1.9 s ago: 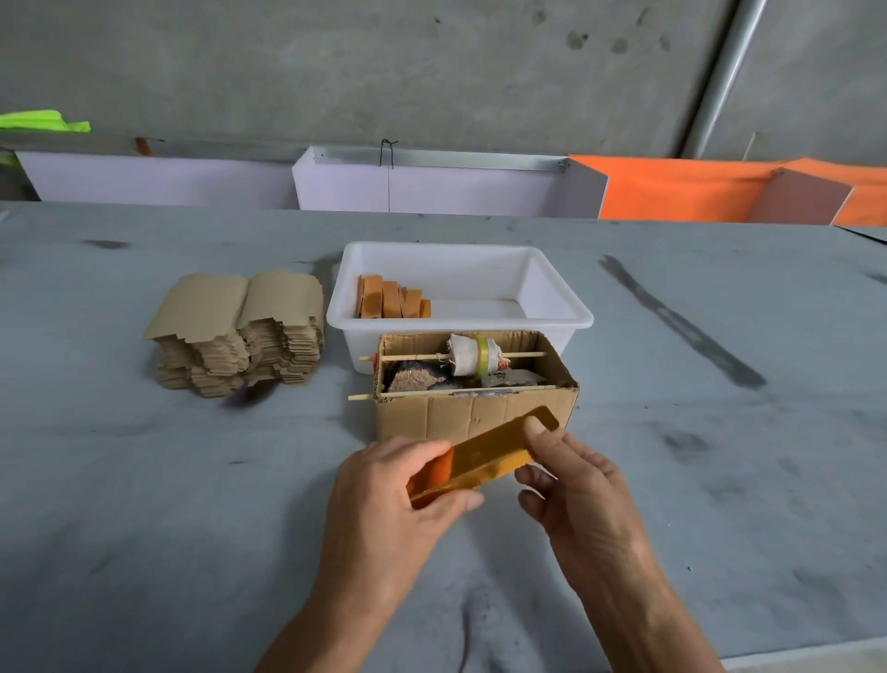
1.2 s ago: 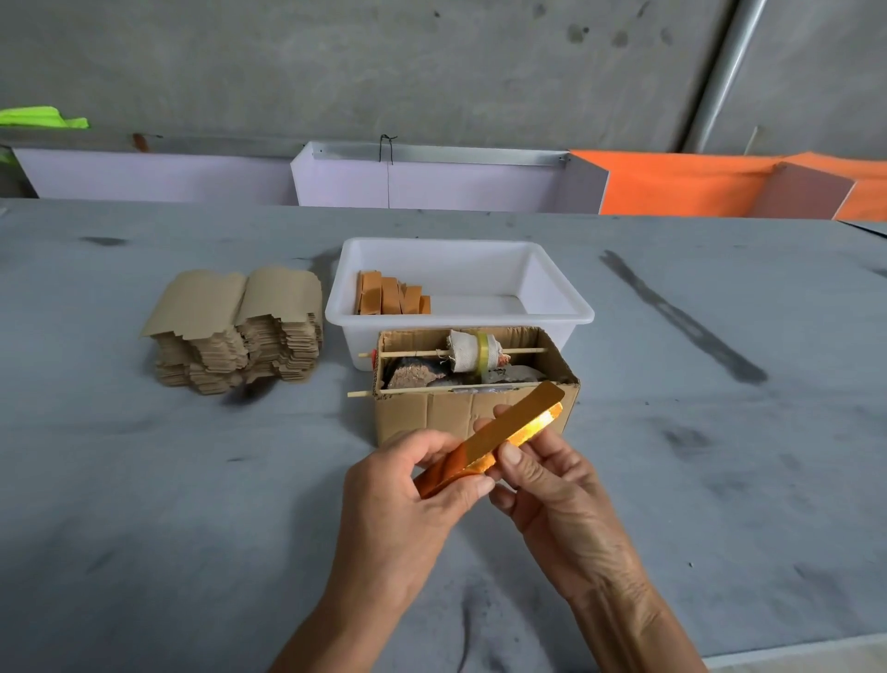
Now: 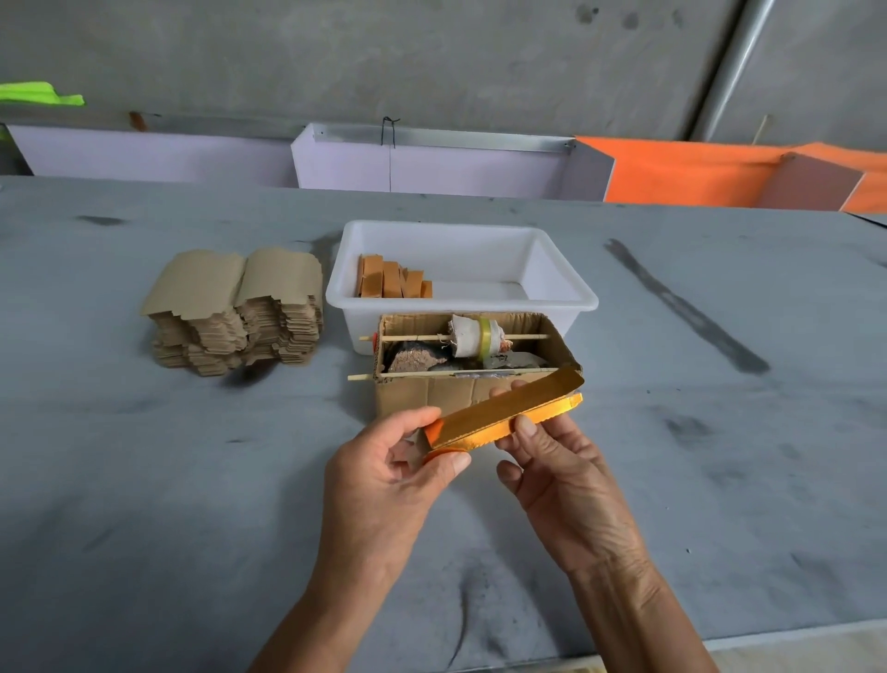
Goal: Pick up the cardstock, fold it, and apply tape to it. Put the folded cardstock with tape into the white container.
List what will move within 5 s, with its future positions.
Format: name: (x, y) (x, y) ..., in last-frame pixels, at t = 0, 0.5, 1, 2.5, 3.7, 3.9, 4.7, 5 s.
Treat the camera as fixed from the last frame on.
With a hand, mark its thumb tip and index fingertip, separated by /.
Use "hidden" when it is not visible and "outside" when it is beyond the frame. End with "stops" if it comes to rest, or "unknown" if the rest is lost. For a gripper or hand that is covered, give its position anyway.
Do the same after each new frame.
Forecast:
folded gold cardstock: (502, 413) (502, 414) (502, 411) (417, 274) (367, 279) stops
left hand: (467, 461)/(448, 408) (464, 438)/(446, 403) (479, 441)/(451, 388) (361, 304)/(371, 288) (390, 326)/(396, 305) (383, 320)/(393, 302) (222, 374)/(221, 333) (221, 362)/(214, 329)
right hand: (510, 426)/(496, 394) (511, 431)/(503, 398) (514, 420)/(514, 419) (421, 292)/(425, 292) (376, 279)/(381, 274) (346, 245)/(346, 250) (202, 301)/(199, 304) (214, 287)/(210, 287)

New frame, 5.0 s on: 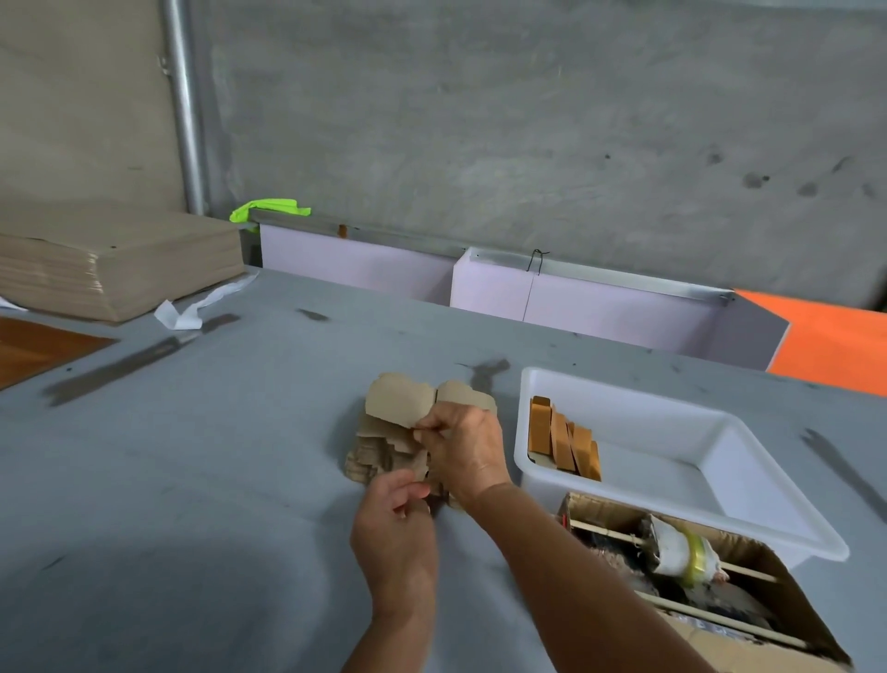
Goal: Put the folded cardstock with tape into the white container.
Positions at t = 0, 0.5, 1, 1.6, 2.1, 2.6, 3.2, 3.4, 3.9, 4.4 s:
gold cardstock with brown backing: (401, 400) (431, 377) (505, 420) (631, 595) (679, 624) (654, 668) outside outside stops
left hand: (413, 505)/(421, 476) (424, 469)/(400, 427) (471, 431)/(474, 448) (580, 595)/(581, 625) (638, 648)/(626, 659) outside outside outside outside outside
right hand: (421, 426)/(417, 425) (450, 386)/(444, 389) (580, 442)/(581, 462) (728, 619)/(715, 602) outside outside outside outside outside outside

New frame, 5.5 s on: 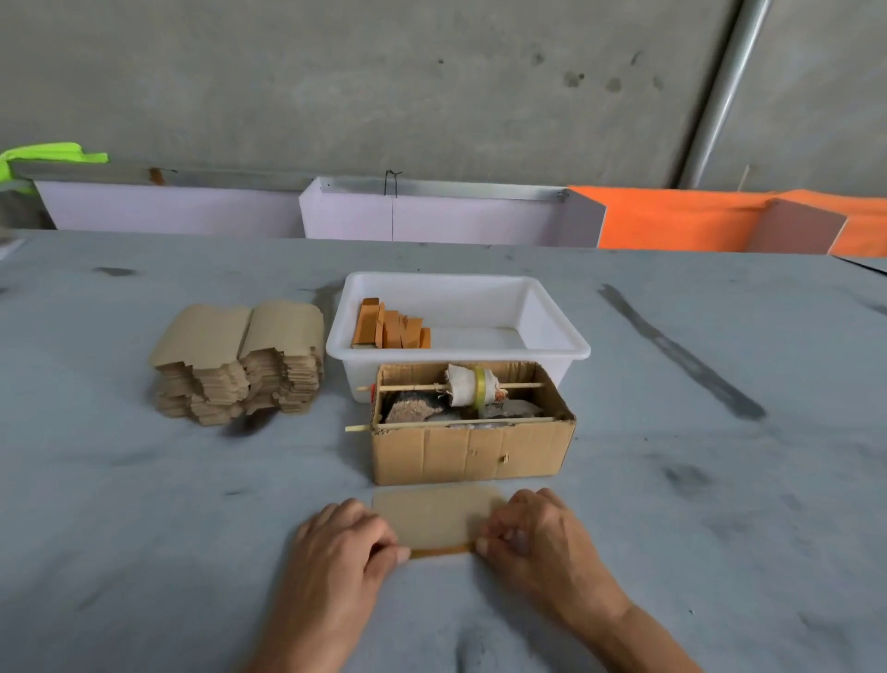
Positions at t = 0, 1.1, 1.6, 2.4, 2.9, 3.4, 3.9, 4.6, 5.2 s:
gold cardstock with brown backing: (438, 520) (432, 522) (437, 518) (431, 518) (448, 538) (450, 530) (453, 535) (452, 543) (450, 551)
left hand: (411, 555)/(389, 560) (388, 532)/(368, 555) (378, 530)/(403, 535) (443, 608)/(434, 572) outside/(443, 635) (403, 532)/(401, 520) (418, 504)/(416, 474) (411, 512)/(414, 485) (416, 525)/(426, 504)
right hand: (474, 527)/(472, 528) (487, 527)/(486, 533) (485, 535)/(481, 535) (469, 571)/(455, 571) (524, 599)/(490, 579) (505, 511)/(497, 516) (503, 522)/(483, 494) (496, 521)/(465, 490) (481, 498)/(457, 485)

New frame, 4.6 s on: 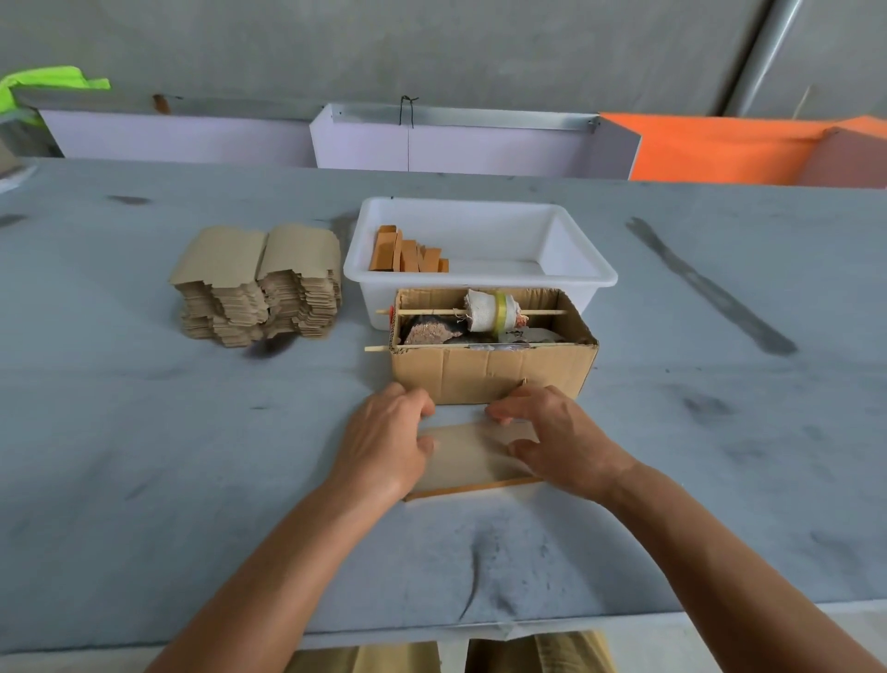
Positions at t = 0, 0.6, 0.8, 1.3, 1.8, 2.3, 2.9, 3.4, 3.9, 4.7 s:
left hand: (430, 429)/(432, 404) (434, 440)/(444, 420) (441, 423)/(450, 413) (422, 438)/(436, 445) (413, 508)/(418, 499) (441, 485)/(448, 466) (431, 437)/(433, 441) (439, 433)/(420, 446) (450, 426)/(429, 443) (437, 420)/(440, 427)
right hand: (512, 439)/(483, 410) (499, 417)/(475, 405) (491, 418)/(473, 412) (519, 449)/(503, 451) (514, 456)/(493, 463) (516, 489)/(492, 478) (539, 467)/(507, 455) (506, 497)/(513, 476) (514, 487)/(515, 495) (524, 464)/(527, 465)

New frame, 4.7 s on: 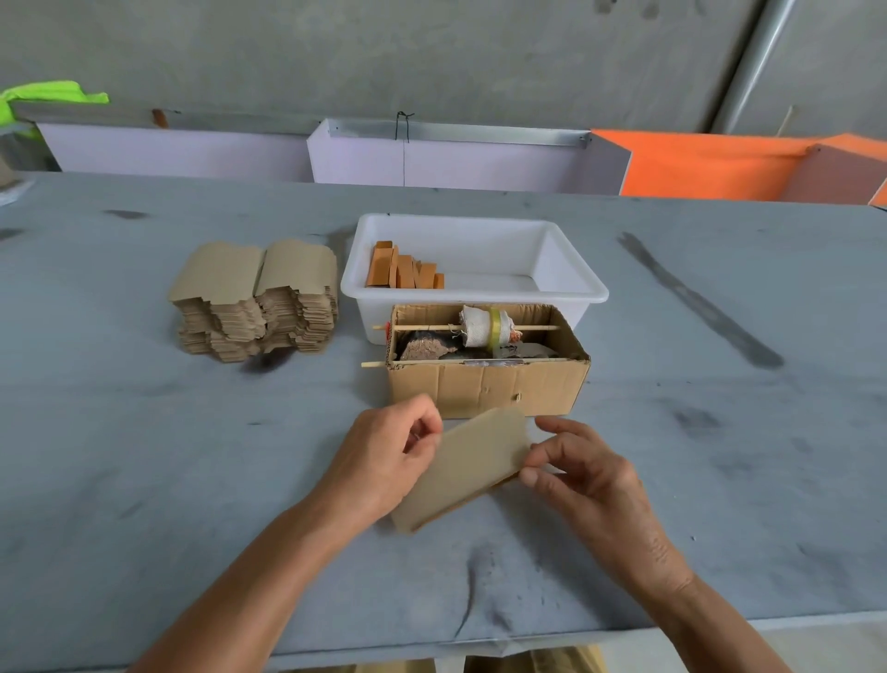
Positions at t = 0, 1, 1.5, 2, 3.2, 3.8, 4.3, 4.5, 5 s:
gold cardstock with brown backing: (462, 468) (474, 469) (505, 388) (503, 374) (502, 373) (495, 378) (505, 394) (503, 395) (504, 385)
left hand: (433, 436)/(436, 443) (461, 446)/(479, 438) (438, 346)/(469, 370) (470, 376)/(464, 386) (469, 378)/(469, 383) (460, 384)/(455, 362) (461, 404)/(460, 378) (456, 408)/(461, 375) (469, 407)/(465, 368)
right hand: (519, 479)/(522, 480) (519, 494)/(508, 475) (544, 422)/(530, 435) (542, 405)/(532, 402) (552, 394)/(551, 408) (546, 394)/(546, 404) (545, 426)/(546, 412) (548, 425)/(538, 405) (544, 409)/(542, 406)

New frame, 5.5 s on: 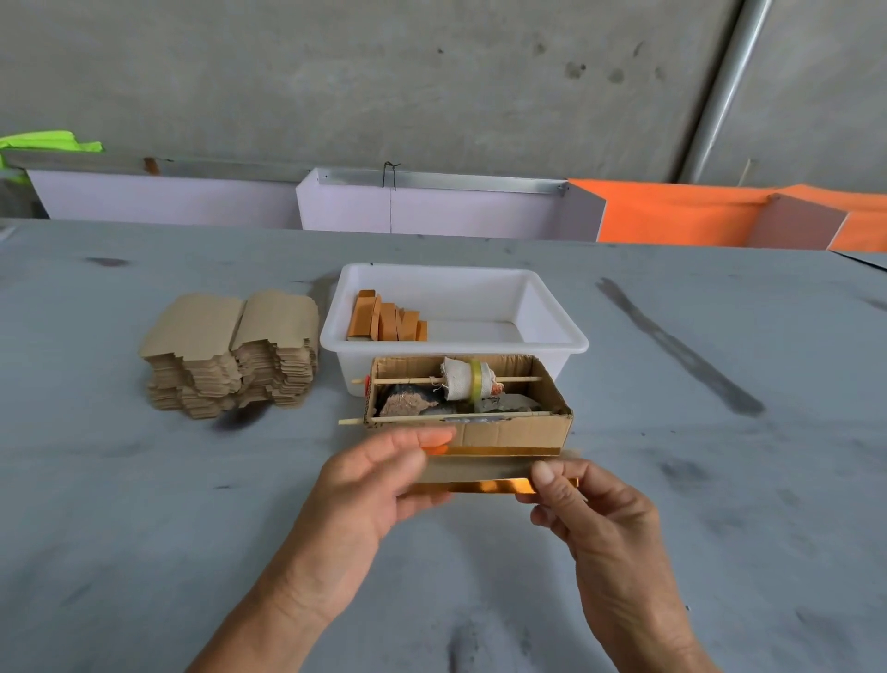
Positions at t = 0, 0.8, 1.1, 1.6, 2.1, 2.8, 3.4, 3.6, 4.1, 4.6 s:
gold cardstock with brown backing: (485, 470) (467, 506) (468, 518) (473, 512) (477, 505) (474, 508) (494, 505) (492, 501) (499, 505) (487, 507)
left hand: (439, 458)/(455, 437) (456, 513)/(457, 495) (452, 545)/(469, 492) (472, 518)/(474, 502) (479, 513)/(481, 482) (483, 518)/(481, 478) (514, 563)/(491, 491) (489, 539)/(478, 494) (495, 540)/(492, 513) (468, 541)/(460, 516)
right hand: (535, 476)/(522, 484) (512, 490)/(510, 468) (502, 499)/(499, 485) (515, 500)/(514, 497) (515, 490)/(516, 459) (497, 483)/(505, 475) (511, 471)/(525, 470) (512, 474)/(526, 471) (514, 473)/(528, 469) (506, 485)/(513, 491)

